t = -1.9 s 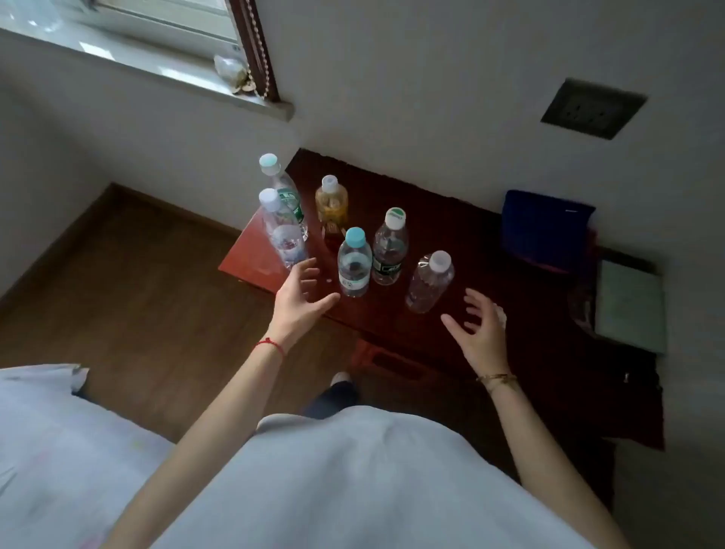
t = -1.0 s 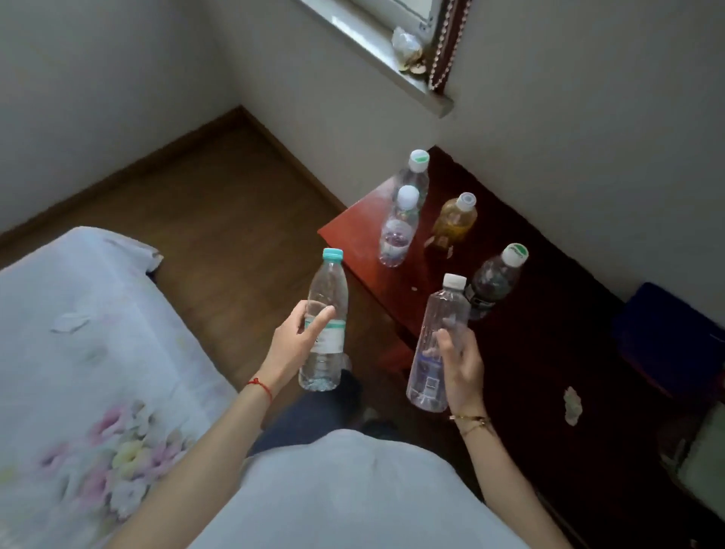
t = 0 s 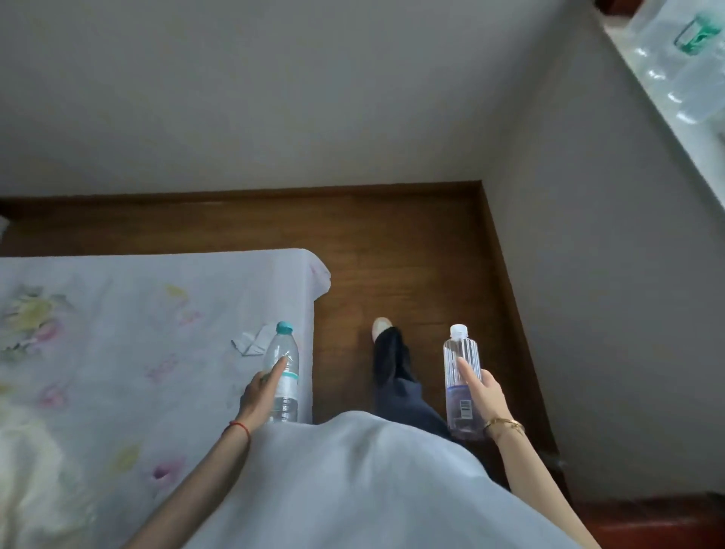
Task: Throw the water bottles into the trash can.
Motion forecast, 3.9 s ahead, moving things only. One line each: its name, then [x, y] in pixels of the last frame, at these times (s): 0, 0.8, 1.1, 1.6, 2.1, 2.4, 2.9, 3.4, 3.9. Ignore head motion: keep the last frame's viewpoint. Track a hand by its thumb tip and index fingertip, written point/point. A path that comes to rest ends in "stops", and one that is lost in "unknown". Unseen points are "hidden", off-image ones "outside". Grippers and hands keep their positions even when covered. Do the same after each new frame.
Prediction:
clear water bottle with teal cap: [281, 375] [222, 149] [159, 117] [26, 106] outside outside outside outside outside
clear squarish water bottle with white cap and purple label: [462, 384] [330, 96] [242, 39] [84, 27] outside outside outside outside outside
left hand: [285, 356]/[290, 379] [211, 133]/[226, 152] [145, 98]/[156, 118] [4, 90]/[21, 109] outside outside outside outside outside
right hand: [457, 363]/[460, 371] [313, 73]/[329, 100] [224, 23]/[242, 47] [57, 16]/[89, 40] outside outside outside outside outside

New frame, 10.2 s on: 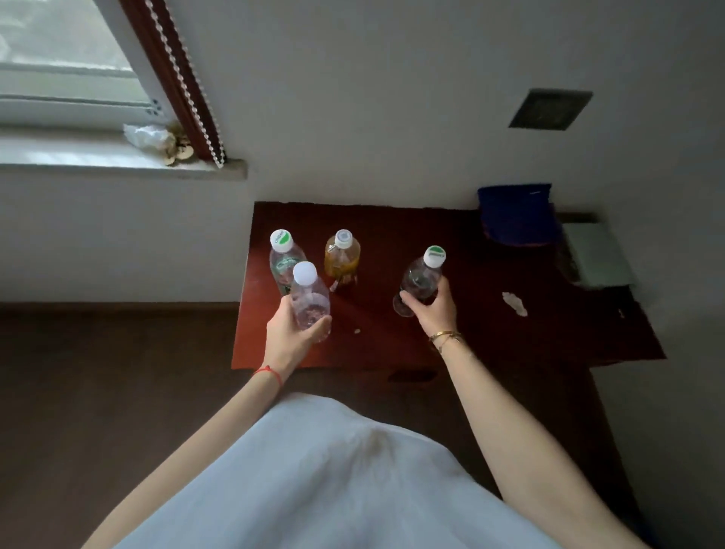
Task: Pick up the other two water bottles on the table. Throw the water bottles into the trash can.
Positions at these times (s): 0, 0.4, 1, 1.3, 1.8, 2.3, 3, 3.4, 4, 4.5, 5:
clear water bottle with lavender cap and blue label: [310, 303] [265, 382] outside outside outside outside hidden hidden hidden hidden hidden
clear water bottle with dark green label: [420, 281] [411, 330] [256, 398] [110, 422] outside outside hidden hidden hidden hidden hidden
left hand: [328, 319]/[308, 306] [281, 379]/[266, 377] outside outside outside outside unknown
right hand: [401, 296]/[425, 279] [400, 335]/[404, 322] [219, 420]/[240, 405] [39, 457]/[83, 429] outside outside unknown

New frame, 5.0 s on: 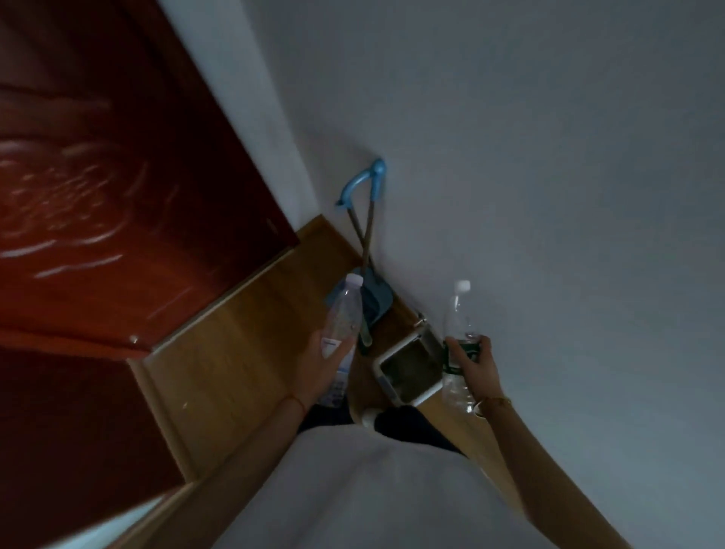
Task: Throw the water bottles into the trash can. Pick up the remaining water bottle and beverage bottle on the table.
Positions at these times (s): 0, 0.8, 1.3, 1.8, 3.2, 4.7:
clear water bottle with lavender cap and blue label: [341, 340] [408, 347] [404, 358] [393, 374] hidden hidden
clear water bottle with dark green label: [460, 346] [430, 373] [417, 374] [403, 387] hidden hidden
left hand: [354, 343]/[339, 342] [405, 366]/[407, 345] [402, 372]/[410, 351] [382, 364]/[391, 355] [542, 531]/[525, 517] outside
right hand: [445, 340]/[463, 340] [413, 371]/[433, 375] [404, 369]/[430, 371] [404, 393]/[414, 390] outside unknown

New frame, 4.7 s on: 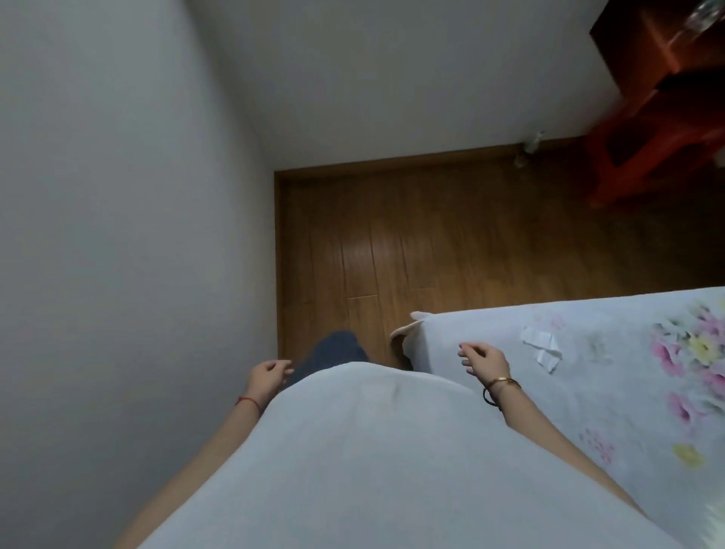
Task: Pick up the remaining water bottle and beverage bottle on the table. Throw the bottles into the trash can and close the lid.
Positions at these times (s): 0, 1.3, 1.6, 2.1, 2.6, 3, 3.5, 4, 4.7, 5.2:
clear water bottle with green and red picture label: [700, 20] [700, 20] [700, 20] [700, 20] [700, 20] [695, 12] [667, 103] [631, 206] [510, 246] [441, 298]
yellow and red beverage bottle: hidden outside outside outside outside outside outside [669, 83] [499, 105] [374, 173]
left hand: [286, 371]/[290, 376] [523, 114]/[514, 122] [606, 96]/[598, 104] [694, 44]/[689, 53] outside outside outside/[706, 68] [676, 164]/[657, 184] [530, 211]/[528, 224] [449, 278]/[446, 277]
right hand: [460, 353]/[458, 357] [606, 230]/[606, 223] [671, 198]/[671, 190] outside outside outside outside [663, 75]/[650, 89] [497, 93]/[477, 120] [366, 171]/[358, 189]

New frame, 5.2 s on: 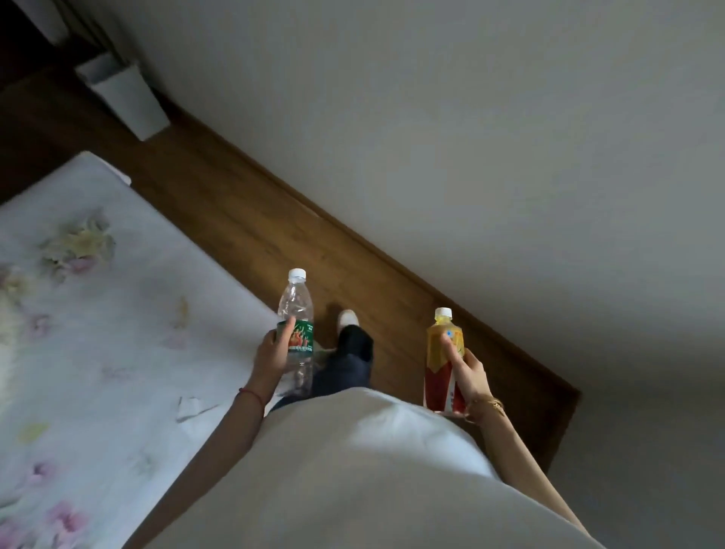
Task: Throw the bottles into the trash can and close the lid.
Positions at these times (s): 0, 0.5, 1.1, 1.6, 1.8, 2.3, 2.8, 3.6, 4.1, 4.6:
clear water bottle with green and red picture label: [296, 332] [232, 202] [148, 116] [56, 70] outside outside outside outside [65, 6] [89, 51]
yellow and red beverage bottle: [444, 363] [369, 173] [254, 56] [152, 17] outside outside outside outside [77, 22] [98, 57]
left hand: [293, 315]/[301, 335] [227, 187]/[234, 201] [136, 101]/[150, 119] [38, 52]/[59, 75] outside outside outside outside [56, 9]/[65, 9] [85, 55]/[98, 44]
right hand: [444, 335]/[446, 350] [357, 146]/[366, 171] [240, 45]/[254, 54] [134, 5]/[157, 25] outside outside outside outside [66, 18]/[85, 26] [90, 57]/[111, 57]

